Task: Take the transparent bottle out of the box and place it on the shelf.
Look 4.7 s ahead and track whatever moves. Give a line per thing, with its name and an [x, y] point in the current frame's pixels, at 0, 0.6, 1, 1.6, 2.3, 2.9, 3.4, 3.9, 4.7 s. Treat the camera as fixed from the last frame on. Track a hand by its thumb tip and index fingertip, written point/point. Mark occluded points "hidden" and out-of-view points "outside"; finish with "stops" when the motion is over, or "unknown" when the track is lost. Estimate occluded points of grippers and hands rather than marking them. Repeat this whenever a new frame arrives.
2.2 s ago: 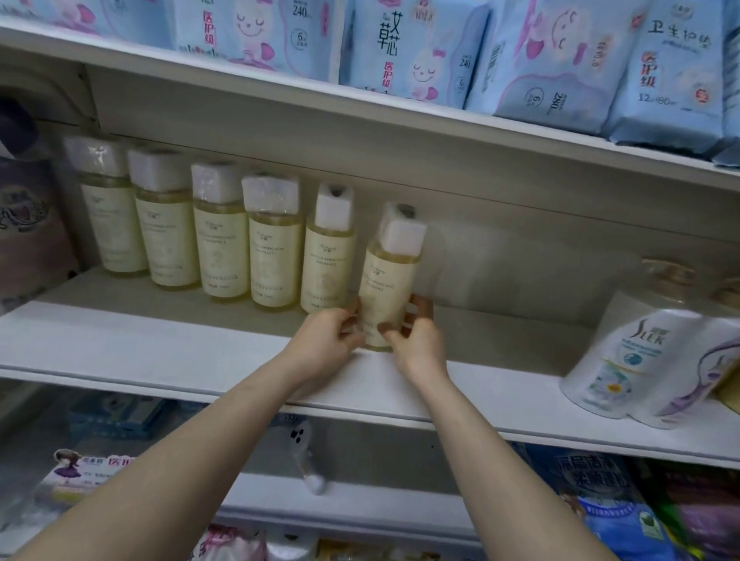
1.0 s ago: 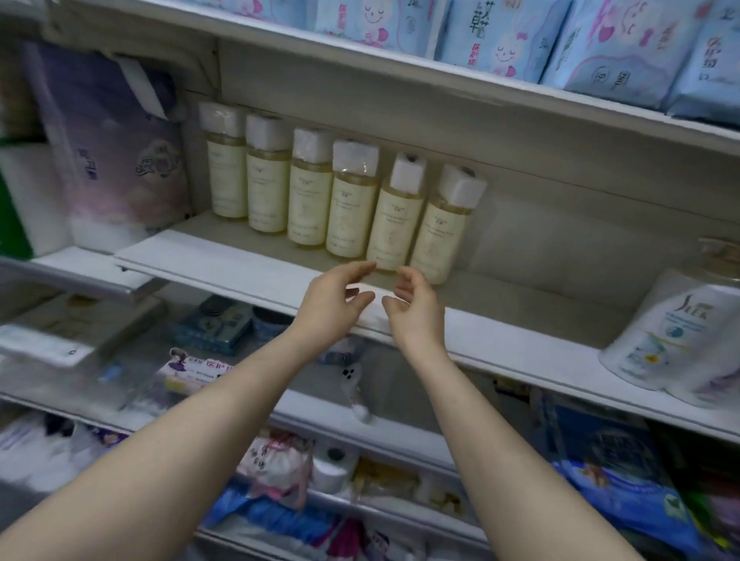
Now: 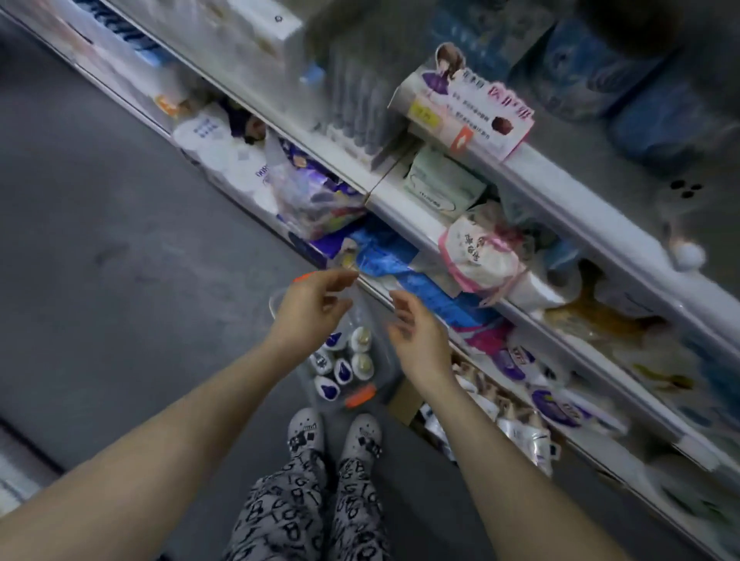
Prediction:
clear yellowish bottle with white cap: [320, 361] [320, 361] [320, 359] [322, 358] [359, 344] [733, 423] hidden hidden hidden
left hand: [345, 301]/[353, 276] [314, 353]/[319, 334] [307, 359]/[317, 341] [314, 363]/[321, 341] [364, 325]/[365, 305] outside unknown
right hand: [389, 324]/[390, 296] [342, 363]/[341, 347] [317, 367]/[329, 355] [323, 365]/[327, 348] [381, 336]/[387, 311] outside unknown

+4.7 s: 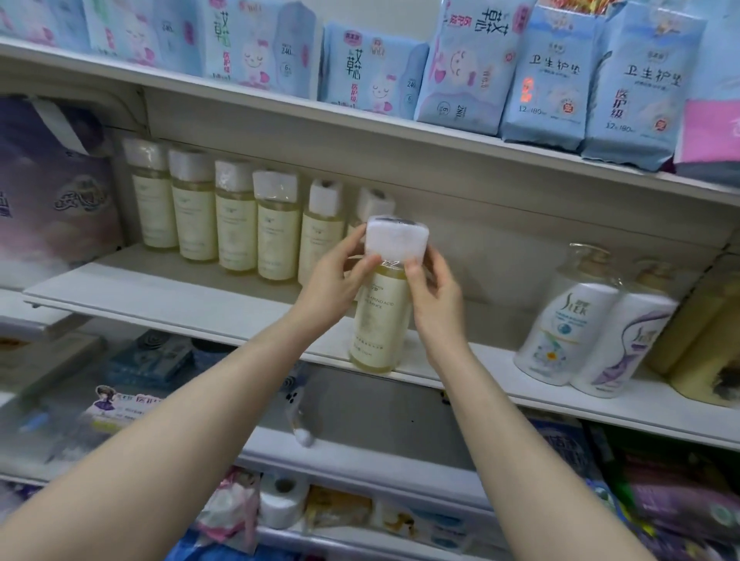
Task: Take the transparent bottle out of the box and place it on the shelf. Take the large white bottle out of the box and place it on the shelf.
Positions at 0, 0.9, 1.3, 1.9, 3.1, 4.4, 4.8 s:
clear yellowish bottle with white cap: [385, 298] [408, 275] [412, 262] [410, 255] [405, 252] stops
left hand: [377, 257]/[380, 226] [385, 314]/[379, 292] [390, 309]/[387, 284] [395, 310]/[389, 275] [146, 362]/[156, 325] outside outside
right hand: [406, 260]/[417, 242] [392, 306]/[419, 296] [401, 295]/[419, 279] [403, 291]/[412, 271] [199, 363]/[222, 329] outside outside

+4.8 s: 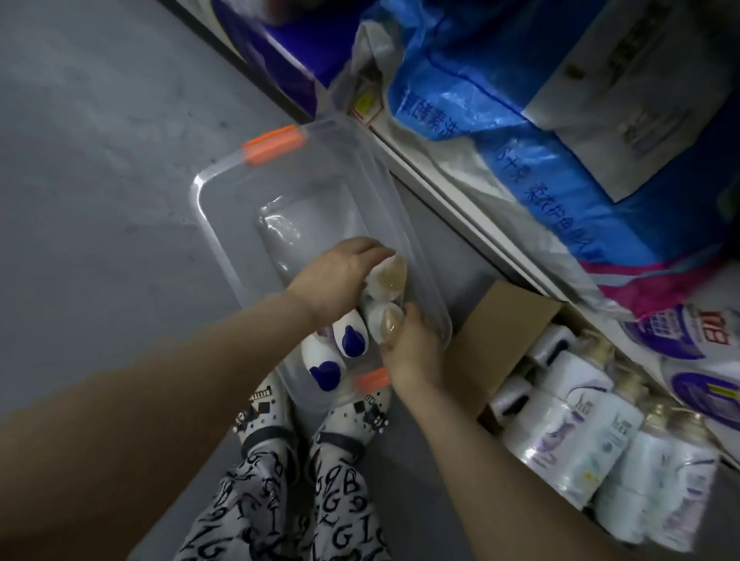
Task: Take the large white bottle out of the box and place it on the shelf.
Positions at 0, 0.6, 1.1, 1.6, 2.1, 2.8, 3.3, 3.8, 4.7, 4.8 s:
twin pack of white bottles with gold pumps: [385, 298] [386, 297] [430, 301] hidden hidden hidden hidden hidden hidden hidden
left hand: [363, 280]/[391, 248] [379, 280]/[397, 256] [433, 253]/[408, 218] unknown
right hand: [386, 333]/[399, 310] [374, 328]/[397, 313] [453, 317]/[476, 288] unknown

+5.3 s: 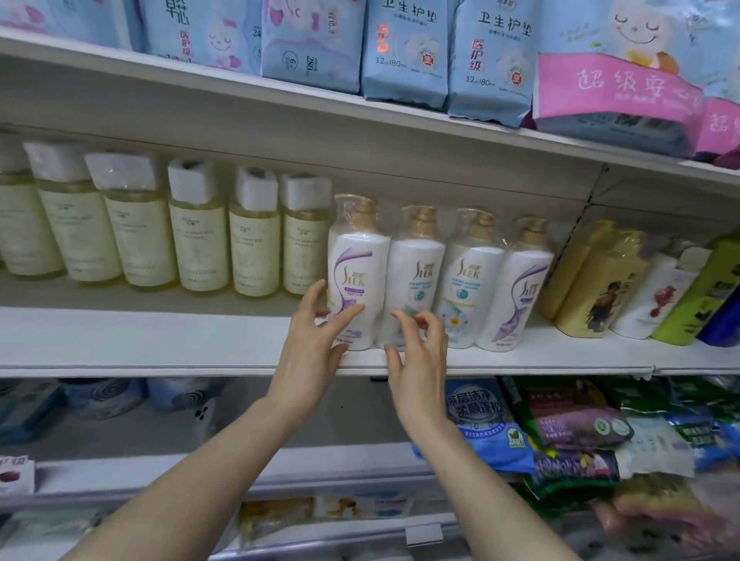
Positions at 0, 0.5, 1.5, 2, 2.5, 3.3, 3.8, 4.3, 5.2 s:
twin pack of white bottles with gold pumps: [384, 281] [382, 262] stops
left hand: [339, 346]/[358, 304] [347, 325]/[362, 285] [320, 409]/[327, 376] outside/[295, 555] outside outside outside outside outside
right hand: [391, 348]/[395, 314] [390, 328]/[393, 294] [372, 417]/[372, 377] outside/[331, 556] outside outside outside outside outside

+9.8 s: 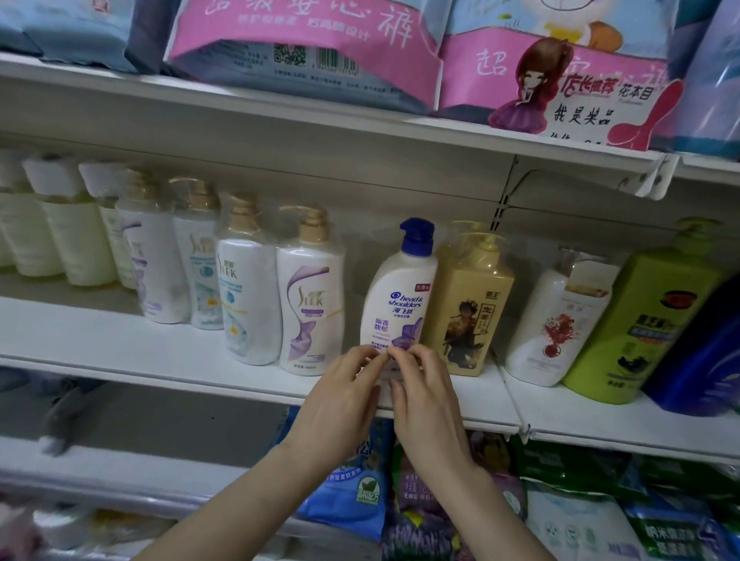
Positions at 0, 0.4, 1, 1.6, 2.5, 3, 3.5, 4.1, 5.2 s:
left hand: [375, 387]/[390, 348] [383, 374]/[392, 337] [338, 397]/[346, 364] outside outside outside outside outside outside
right hand: [393, 383]/[392, 349] [393, 367]/[392, 332] [370, 388]/[369, 357] outside outside outside outside outside outside

